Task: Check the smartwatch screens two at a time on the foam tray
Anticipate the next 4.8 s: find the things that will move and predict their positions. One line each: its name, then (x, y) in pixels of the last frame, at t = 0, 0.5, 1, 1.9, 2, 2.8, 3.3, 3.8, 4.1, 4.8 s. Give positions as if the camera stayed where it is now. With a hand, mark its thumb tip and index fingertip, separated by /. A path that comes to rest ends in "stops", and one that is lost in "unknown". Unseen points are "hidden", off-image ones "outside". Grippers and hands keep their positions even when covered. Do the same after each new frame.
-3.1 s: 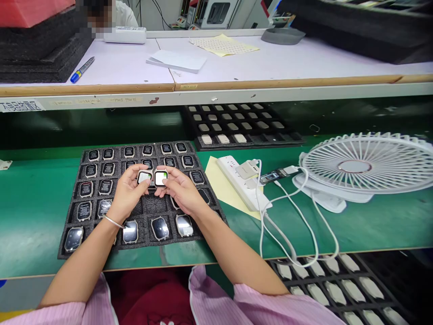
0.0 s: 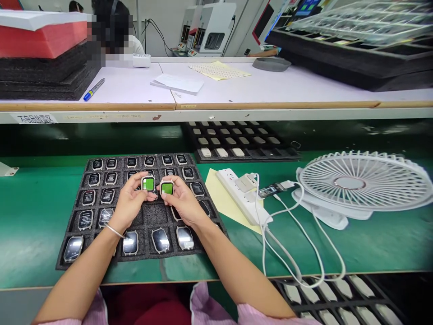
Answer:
left hand: (150, 191)/(147, 175) (149, 185)/(146, 178) (143, 179)/(146, 179) (144, 181)/(147, 177) (144, 181)/(147, 177) (151, 195)/(149, 176) (150, 195)/(149, 175) (148, 192)/(148, 175) (146, 185)/(148, 175) (147, 183)/(148, 177)
right hand: (160, 196)/(163, 180) (160, 195)/(163, 179) (164, 189)/(164, 179) (169, 183)/(163, 177) (169, 183)/(163, 177) (161, 197)/(163, 178) (161, 197)/(162, 178) (161, 198)/(162, 178) (161, 198)/(162, 178) (161, 194)/(162, 179)

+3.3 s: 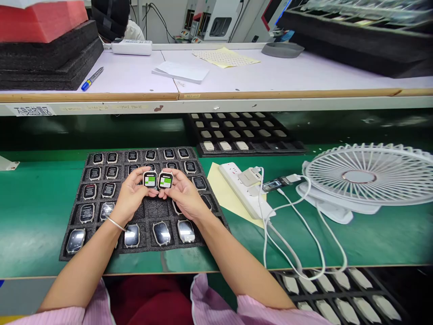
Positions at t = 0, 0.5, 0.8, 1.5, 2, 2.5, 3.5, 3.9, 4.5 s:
silver square smartwatch: (150, 180) (150, 180) (150, 180) (150, 181) (148, 183) (133, 207) (134, 213) stops
silver square smartwatch: (165, 181) (165, 181) (165, 181) (165, 181) (165, 182) (156, 199) hidden hidden (156, 208)
silver square smartwatch: (177, 208) (177, 208) (177, 208) (177, 208) (177, 208) (179, 207) (184, 207) (190, 208) (136, 175)
silver square smartwatch: (207, 202) (207, 202) (207, 202) (207, 202) (207, 202) (207, 202) (203, 204) (201, 193) (151, 182)
left hand: (150, 189)/(149, 169) (149, 186)/(149, 169) (147, 179)/(149, 169) (148, 176)/(149, 171) (159, 188)/(150, 175) (135, 213)/(136, 197) (185, 209)/(178, 200) (187, 209)/(185, 204) (144, 176)/(142, 165)
right hand: (162, 191)/(164, 172) (163, 191)/(163, 171) (162, 192)/(164, 172) (163, 188)/(163, 173) (168, 184)/(163, 172) (155, 211)/(150, 193) (196, 203)/(201, 203) (194, 193)/(190, 188) (156, 181)/(151, 171)

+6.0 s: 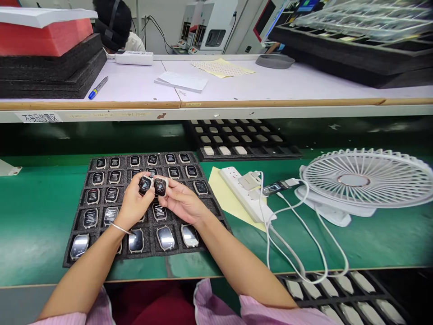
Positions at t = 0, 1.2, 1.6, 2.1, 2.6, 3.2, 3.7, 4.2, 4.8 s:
silver square smartwatch: (145, 185) (145, 185) (146, 185) (146, 185) (148, 183) (151, 182) (151, 183) (151, 185) (154, 185)
silver square smartwatch: (160, 187) (161, 187) (161, 187) (161, 188) (168, 182) (167, 182) stops
left hand: (152, 188)/(150, 175) (153, 188)/(151, 175) (153, 189)/(151, 175) (154, 188)/(152, 175) (149, 175)/(147, 172) (153, 184)/(149, 169) stops
right hand: (165, 189)/(156, 178) (166, 190)/(156, 178) (166, 190)/(156, 178) (166, 190)/(156, 179) (169, 179)/(164, 173) (166, 186)/(164, 173) (164, 185)/(163, 175) stops

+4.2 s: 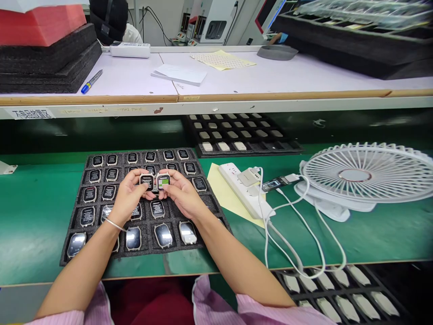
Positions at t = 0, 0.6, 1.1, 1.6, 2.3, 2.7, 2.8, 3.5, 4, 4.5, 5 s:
silver square smartwatch: (147, 182) (150, 183) (151, 185) (149, 185) (148, 182) (203, 287) (183, 249) (144, 172) (148, 181) (151, 179) (151, 178)
silver square smartwatch: (163, 182) (164, 183) (165, 184) (164, 184) (163, 183) (159, 177) (161, 179) (173, 172) (167, 178) stops
left hand: (150, 184)/(147, 174) (151, 184)/(149, 174) (150, 186)/(150, 176) (149, 185)/(150, 177) (151, 184)/(148, 172) outside/(208, 236) unknown
right hand: (161, 186)/(160, 173) (159, 184)/(160, 175) (159, 184)/(161, 177) (160, 186)/(160, 177) (159, 187)/(159, 175) (157, 187)/(158, 167) (159, 191)/(160, 168) (177, 183)/(172, 156) (168, 174)/(164, 167) stops

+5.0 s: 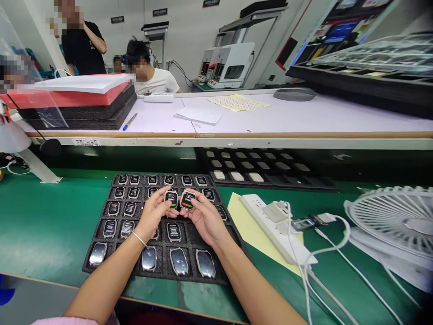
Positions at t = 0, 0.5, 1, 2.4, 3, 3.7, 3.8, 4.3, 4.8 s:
silver square smartwatch: (171, 200) (171, 199) (171, 199) (171, 199) (175, 202) (172, 199) (169, 196) (170, 97) (178, 28)
silver square smartwatch: (188, 200) (187, 200) (186, 201) (186, 201) (190, 203) (185, 201) (185, 200) (204, 91) (235, 9)
left hand: (175, 201)/(171, 187) (174, 208)/(172, 186) (174, 209)/(172, 186) (179, 207)/(172, 187) (176, 204)/(175, 190) (170, 203)/(172, 187) (168, 198)/(170, 182) (176, 114)/(172, 66) (193, 61)/outside
right hand: (190, 198)/(187, 191) (186, 208)/(185, 191) (186, 210)/(184, 191) (184, 207)/(183, 190) (185, 204)/(186, 194) (187, 201)/(183, 192) (191, 193)/(183, 187) (220, 65)/(200, 72) (230, 50)/outside

